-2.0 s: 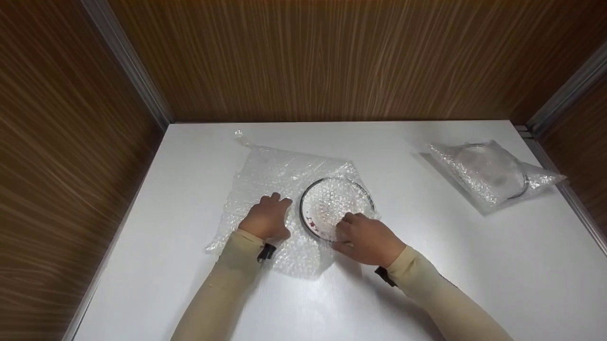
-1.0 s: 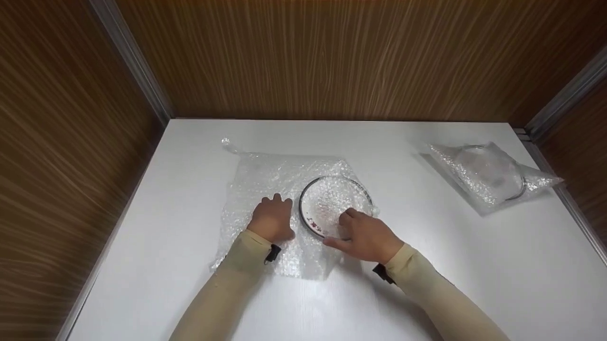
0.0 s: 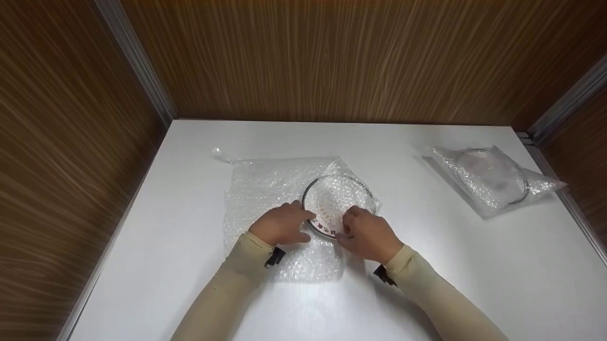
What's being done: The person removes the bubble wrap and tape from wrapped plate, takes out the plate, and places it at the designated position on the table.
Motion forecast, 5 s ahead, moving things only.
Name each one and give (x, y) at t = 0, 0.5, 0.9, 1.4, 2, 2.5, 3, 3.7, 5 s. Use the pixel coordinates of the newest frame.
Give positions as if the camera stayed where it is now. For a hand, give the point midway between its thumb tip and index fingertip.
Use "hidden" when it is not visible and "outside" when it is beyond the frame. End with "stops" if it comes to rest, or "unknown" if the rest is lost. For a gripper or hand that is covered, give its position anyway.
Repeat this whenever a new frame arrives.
left hand: (316, 226) (332, 222) (331, 225) (332, 225) (332, 224) (328, 219) stops
right hand: (349, 234) (353, 232) (348, 223) (362, 216) (350, 197) (339, 202) (357, 212) (412, 240) (333, 250)

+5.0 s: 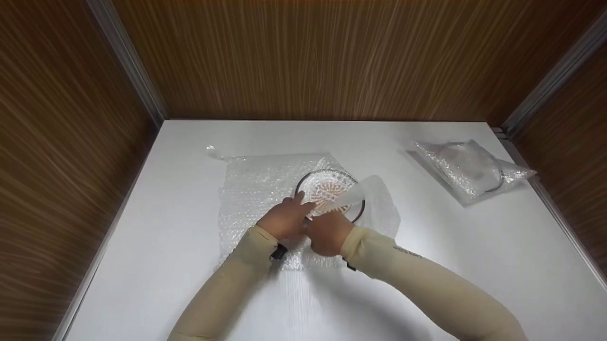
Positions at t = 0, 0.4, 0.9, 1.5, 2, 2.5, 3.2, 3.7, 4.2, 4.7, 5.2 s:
clear bubble wrap sheet: (292, 195) (292, 195) (294, 194) (295, 205) (295, 207) (296, 209) (304, 215) (320, 211) stops
left hand: (319, 213) (316, 214) (307, 215) (293, 218) (294, 218) stops
right hand: (326, 237) (342, 214) (338, 211) (342, 214) (336, 210) (339, 207) (344, 203) (364, 195) (391, 192) stops

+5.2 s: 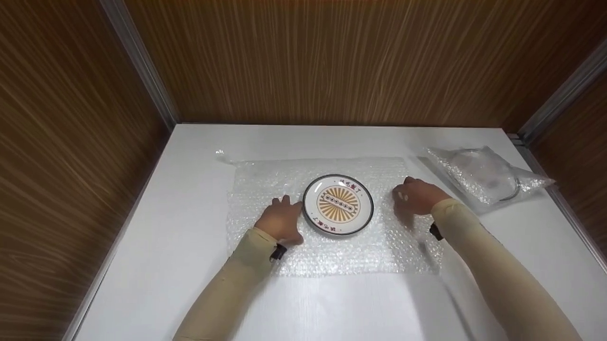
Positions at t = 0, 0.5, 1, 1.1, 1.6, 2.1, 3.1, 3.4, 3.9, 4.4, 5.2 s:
left hand: (305, 222) (304, 223) (300, 218) (291, 209) (234, 212) (233, 215) (228, 213) (247, 204) (292, 196) (293, 207) (294, 211)
right hand: (402, 202) (407, 199) (404, 198) (404, 197) (399, 194) (400, 196) (405, 199) (402, 200) (399, 204) (394, 201) (390, 201)

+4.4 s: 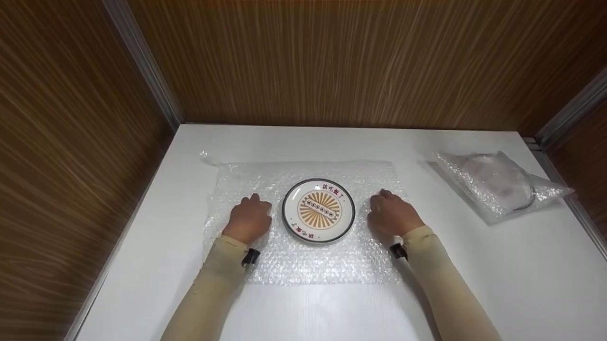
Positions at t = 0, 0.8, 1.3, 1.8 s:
right hand: (378, 208) (372, 207) (358, 217) (354, 217)

